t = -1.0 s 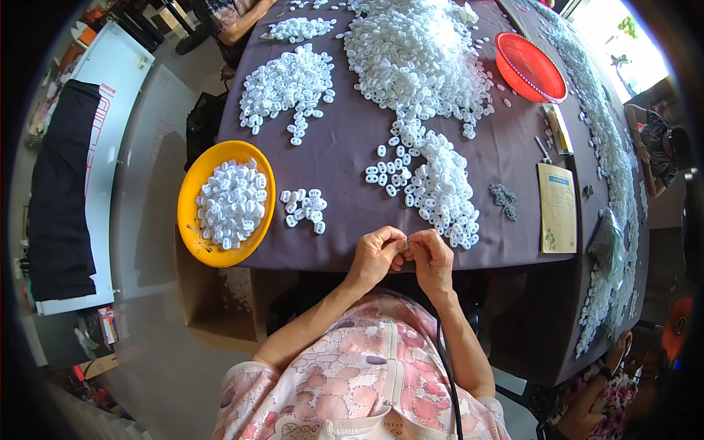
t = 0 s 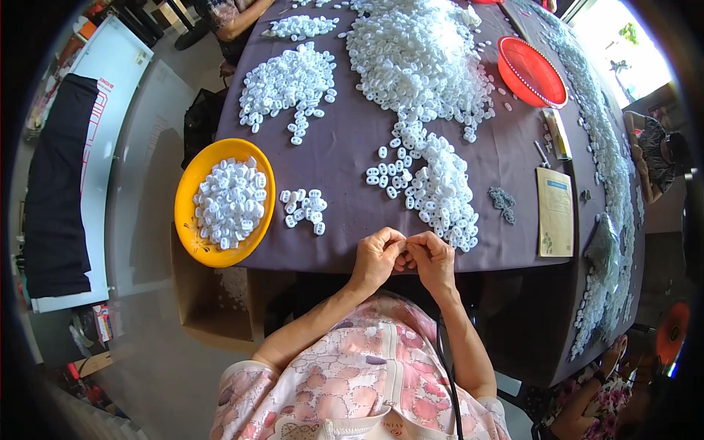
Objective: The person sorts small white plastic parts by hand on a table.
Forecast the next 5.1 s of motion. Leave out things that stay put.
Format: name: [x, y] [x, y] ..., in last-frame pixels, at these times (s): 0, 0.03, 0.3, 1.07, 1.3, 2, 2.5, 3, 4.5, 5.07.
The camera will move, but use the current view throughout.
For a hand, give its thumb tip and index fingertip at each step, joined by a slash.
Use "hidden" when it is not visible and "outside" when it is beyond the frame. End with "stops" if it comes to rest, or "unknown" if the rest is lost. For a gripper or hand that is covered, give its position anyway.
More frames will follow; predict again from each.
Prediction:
right hand: [410, 244]/[409, 243] [410, 244]/[408, 244] [412, 241]/[411, 237] [413, 231]/[411, 223] [412, 230]/[409, 223] [418, 234]/[418, 228] [416, 233]/[415, 227] [410, 239]/[410, 229] [417, 238]/[411, 235] [415, 234]/[406, 224]

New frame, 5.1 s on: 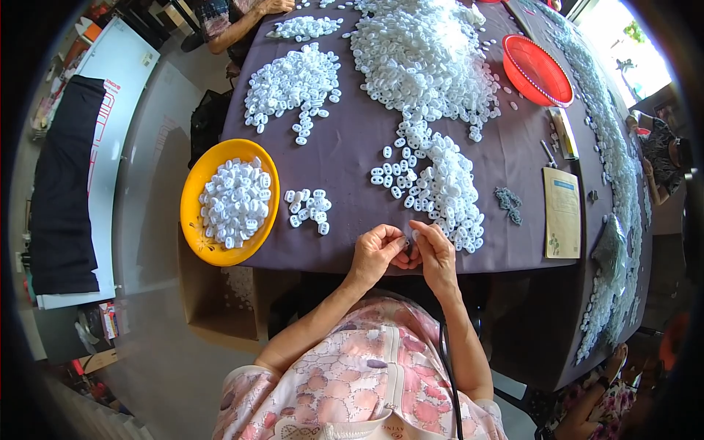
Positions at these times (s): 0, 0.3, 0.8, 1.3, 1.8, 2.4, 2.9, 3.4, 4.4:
right hand: [419, 234]/[410, 224] [418, 237]/[411, 225] [418, 237]/[412, 227] [413, 241]/[413, 232] [410, 244]/[413, 222] [408, 245]/[411, 227] [409, 246]/[410, 229] [405, 249]/[409, 237] [404, 251]/[406, 236]

